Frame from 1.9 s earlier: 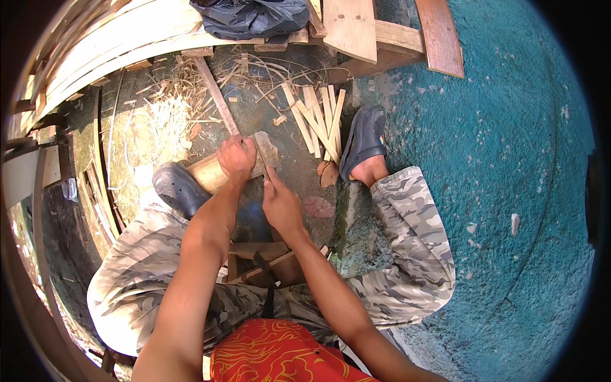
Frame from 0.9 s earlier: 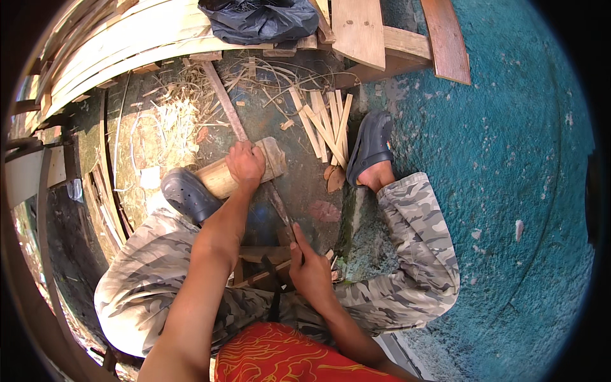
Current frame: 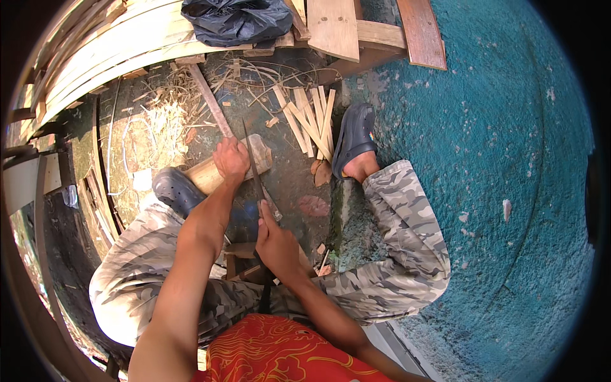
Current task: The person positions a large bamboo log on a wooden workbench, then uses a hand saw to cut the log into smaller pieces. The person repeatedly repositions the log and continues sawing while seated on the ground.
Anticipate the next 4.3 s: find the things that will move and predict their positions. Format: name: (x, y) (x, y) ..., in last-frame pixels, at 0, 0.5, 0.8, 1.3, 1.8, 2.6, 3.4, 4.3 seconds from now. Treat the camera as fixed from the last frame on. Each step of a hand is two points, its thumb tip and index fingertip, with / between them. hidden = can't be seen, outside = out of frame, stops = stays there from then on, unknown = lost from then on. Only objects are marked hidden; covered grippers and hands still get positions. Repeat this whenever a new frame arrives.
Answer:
thick bamboo log: (223, 168) (220, 169) (208, 161) (201, 166) (203, 167) (214, 165) stops
hand saw with wooden handle: (257, 181) (259, 168) (272, 211) (283, 228) (279, 226) (255, 160) (269, 188) (251, 153)
right hand: (262, 225)/(265, 205) (266, 192)/(268, 180) (279, 233)/(281, 212) (290, 250)/(290, 229) (289, 250)/(290, 229) (261, 181)/(264, 163) (280, 220)/(280, 202) (255, 174)/(258, 160)

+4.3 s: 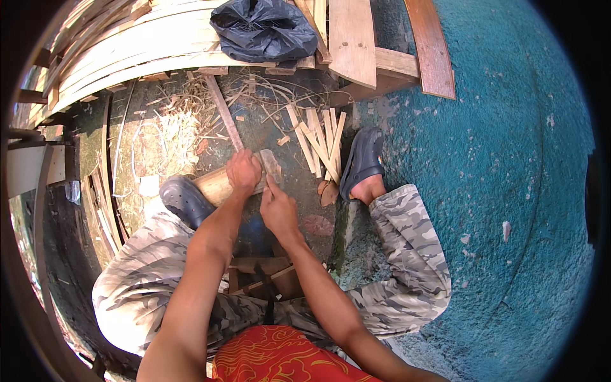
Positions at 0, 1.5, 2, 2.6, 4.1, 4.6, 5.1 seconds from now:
thick bamboo log: (231, 180) (253, 224) (241, 216) (216, 205) (236, 184) stops
hand saw with wooden handle: (264, 170) (349, 250) (308, 263) (292, 234) (279, 209) (274, 205) (273, 202)
left hand: (253, 156)/(251, 156) (298, 210)/(302, 190) (259, 203)/(246, 162) (263, 159)/(245, 153) (256, 158)/(240, 153) stops
right hand: (267, 191)/(270, 177) (341, 296)/(359, 263) (316, 296)/(329, 264) (302, 270)/(310, 245) (286, 260)/(293, 229) (283, 252)/(287, 221) (280, 252)/(285, 220)

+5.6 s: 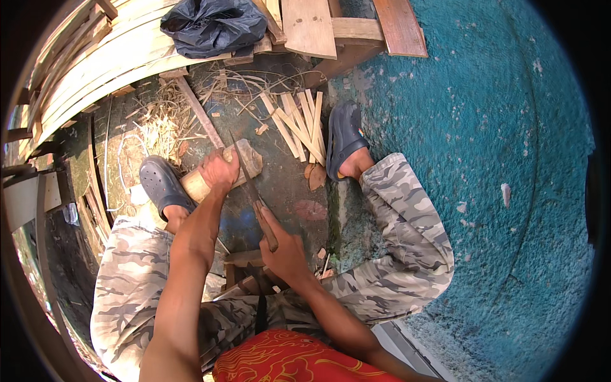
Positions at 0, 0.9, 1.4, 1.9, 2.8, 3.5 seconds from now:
hand saw with wooden handle: (252, 188) (242, 160) (246, 165) (254, 184) (258, 192) (252, 179)
right hand: (265, 244)/(267, 209) (252, 193)/(252, 164) (261, 199)/(261, 172) (270, 223)/(268, 194) (271, 238)/(272, 206) (271, 225)/(270, 197)

